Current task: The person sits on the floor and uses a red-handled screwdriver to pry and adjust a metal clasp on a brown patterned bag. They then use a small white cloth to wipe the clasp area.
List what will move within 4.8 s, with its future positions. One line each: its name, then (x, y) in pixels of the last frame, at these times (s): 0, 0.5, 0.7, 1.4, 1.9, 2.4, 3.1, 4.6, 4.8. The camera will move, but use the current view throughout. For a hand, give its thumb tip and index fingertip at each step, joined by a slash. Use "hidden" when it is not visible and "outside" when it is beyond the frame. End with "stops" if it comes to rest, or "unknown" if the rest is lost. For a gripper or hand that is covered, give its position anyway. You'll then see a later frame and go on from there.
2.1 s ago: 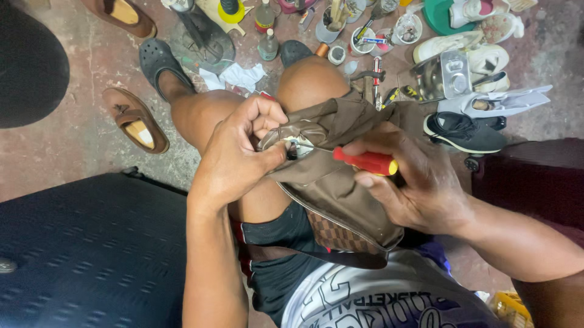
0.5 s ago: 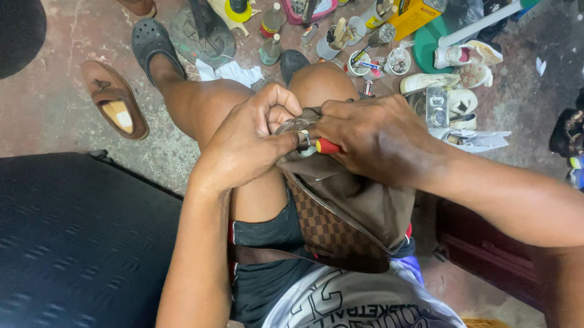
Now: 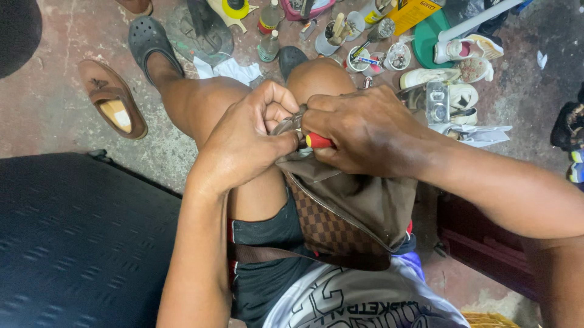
brown checkered bag: (347, 196) (345, 189) (351, 182) (385, 199) (362, 183) stops
red-handled screwdriver: (319, 140) (347, 135) (358, 125) (377, 136) (337, 110) (337, 110) (334, 108) stops
left hand: (295, 139)/(297, 113) (296, 136)/(296, 106) (298, 129)/(298, 105) (327, 159)/(320, 135) (299, 138)/(286, 122) (296, 147)/(287, 121) (295, 135)/(287, 119) (299, 144)/(297, 137) (296, 138)/(294, 134)
right hand: (316, 147)/(318, 132) (331, 144)/(327, 131) (337, 131)/(340, 117) (367, 149)/(366, 129) (322, 124)/(321, 105) (319, 122)/(320, 107) (320, 120)/(321, 104) stops

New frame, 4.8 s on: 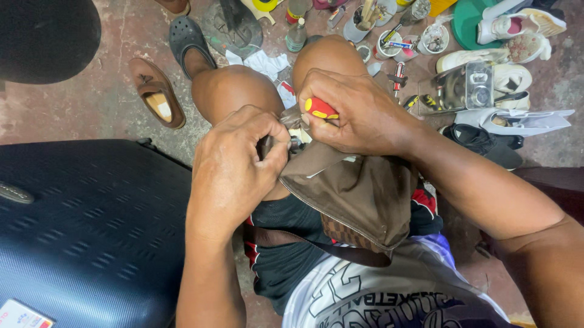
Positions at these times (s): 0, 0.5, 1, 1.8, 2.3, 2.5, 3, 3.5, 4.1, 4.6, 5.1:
brown checkered bag: (349, 190) (349, 189) (349, 189) (334, 198) (330, 196) (332, 196) (341, 192) (342, 194) (344, 195) (339, 185) (329, 189)
red-handled screwdriver: (321, 109) (323, 110) (331, 119) (313, 136) (313, 136) (314, 131) (327, 103) (329, 105) (330, 107) (373, 158) (335, 178)
left hand: (280, 141)/(278, 137) (283, 138)/(273, 111) (286, 142)/(283, 111) (283, 141)/(275, 114) (284, 140)/(273, 113) (286, 136)/(274, 114) (290, 140)/(277, 115) (295, 146)/(283, 122) (296, 150)/(280, 125) (291, 146)/(279, 126) (290, 147)/(276, 127)
right hand: (308, 122)/(308, 103) (308, 122)/(310, 107) (315, 128)/(312, 120) (306, 142)/(302, 135) (307, 143)/(302, 134) (307, 139)/(309, 129) (314, 141)/(333, 124) (314, 145)/(335, 126) (312, 148)/(333, 127) (376, 172)/(357, 131) (318, 211)/(327, 165)

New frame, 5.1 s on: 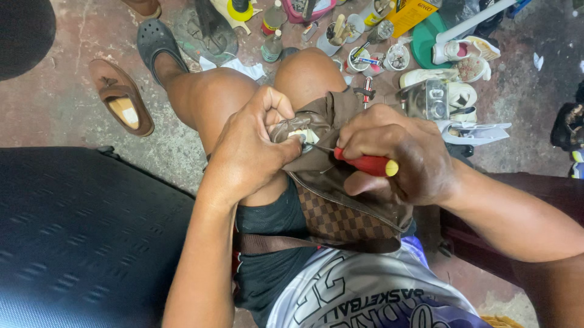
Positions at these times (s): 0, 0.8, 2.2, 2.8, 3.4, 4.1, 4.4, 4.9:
brown checkered bag: (339, 182) (337, 188) (332, 189) (320, 191) (325, 194) (333, 191) (341, 173) (335, 178)
red-handled screwdriver: (363, 161) (360, 170) (318, 152) (303, 152) hidden hidden (345, 152) (344, 156)
left hand: (300, 143)/(288, 122) (301, 144)/(291, 120) (298, 139)/(290, 115) (297, 140)/(290, 116) (305, 136)/(290, 116) (303, 137)/(301, 113) stops
right hand: (346, 196)/(356, 148) (342, 182)/(345, 156) (332, 173)/(328, 147) (322, 190)/(309, 159) (329, 174)/(286, 143) (348, 175)/(321, 136) (353, 180)/(355, 147) (368, 184)/(343, 162)

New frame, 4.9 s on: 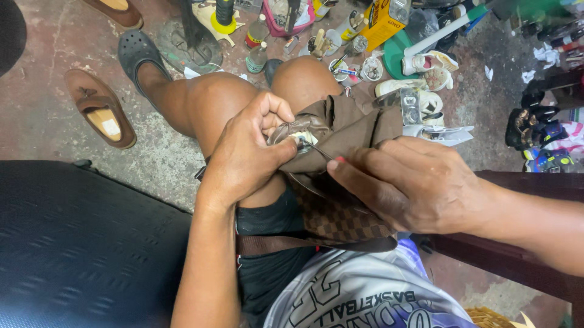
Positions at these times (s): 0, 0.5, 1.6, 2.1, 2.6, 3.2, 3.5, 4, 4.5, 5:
red-handled screwdriver: (338, 160) (346, 158) (344, 156) (327, 145) (335, 147) (351, 153) (346, 159) (335, 150) (337, 151) (343, 158)
right hand: (362, 186)/(338, 166) (344, 178)/(346, 146) (340, 175)/(342, 143) (364, 175)/(346, 146) (371, 184)/(360, 152) (341, 172)/(350, 134) (339, 179)/(352, 148) (341, 178)/(338, 150) (346, 177)/(349, 143) (340, 175)/(354, 148)

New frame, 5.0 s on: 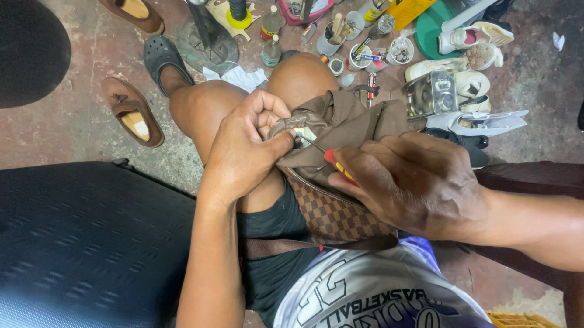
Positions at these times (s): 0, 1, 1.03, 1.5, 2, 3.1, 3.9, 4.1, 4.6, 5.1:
brown checkered bag: (324, 178) (345, 176) (346, 176) (355, 192) (356, 202) (363, 207) (371, 202) (369, 201) (364, 199) (355, 210)
red-handled screwdriver: (336, 162) (446, 126) (455, 109) (350, 116) (333, 130) (310, 129) (301, 134) (305, 131) (304, 130) (397, 77)
left hand: (291, 137)/(288, 117) (290, 143)/(290, 124) (288, 144)/(289, 123) (268, 173)/(259, 178) (292, 176)/(276, 181) (292, 166)/(256, 152) (277, 171)/(273, 143) (276, 169)/(275, 137) (272, 169)/(271, 134) (269, 169)/(264, 135)
right hand: (335, 179)/(345, 154) (390, 146)/(410, 121) (392, 131)/(406, 108) (330, 142)/(313, 119) (322, 151)/(327, 128) (299, 146)/(302, 138) (316, 152)/(291, 146) (316, 146)/(303, 139) (309, 144)/(299, 133) (314, 159)/(308, 151)

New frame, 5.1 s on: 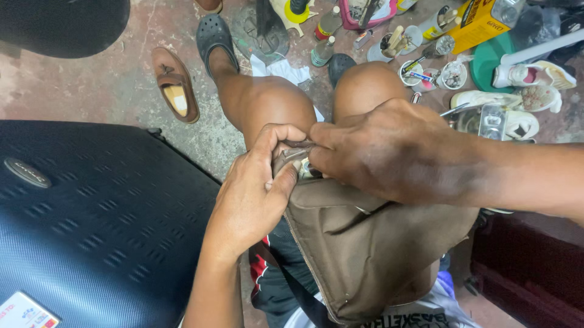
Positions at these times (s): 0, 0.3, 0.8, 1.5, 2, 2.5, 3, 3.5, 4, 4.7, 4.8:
red-handled screwdriver: (454, 110) (446, 115) hidden hidden hidden hidden (333, 165) hidden hidden (452, 143) (453, 143)
left hand: (292, 170)/(295, 135) (293, 168)/(299, 135) (294, 168)/(298, 137) (303, 166)/(304, 138) (304, 167)/(304, 139) (309, 170)/(310, 138) (311, 169)/(314, 138) (309, 168)/(314, 138) (307, 173)/(309, 148) (310, 170)/(312, 144) (312, 173)/(313, 143)
right hand: (340, 173)/(336, 164) (339, 178)/(333, 166) (335, 177)/(326, 161) (333, 175)/(324, 155) (333, 174)/(330, 162) (334, 179)/(338, 162) (336, 181)/(330, 153) (339, 181)/(338, 154) (330, 184)/(341, 160) (334, 174)/(347, 164) (333, 171)/(345, 163)

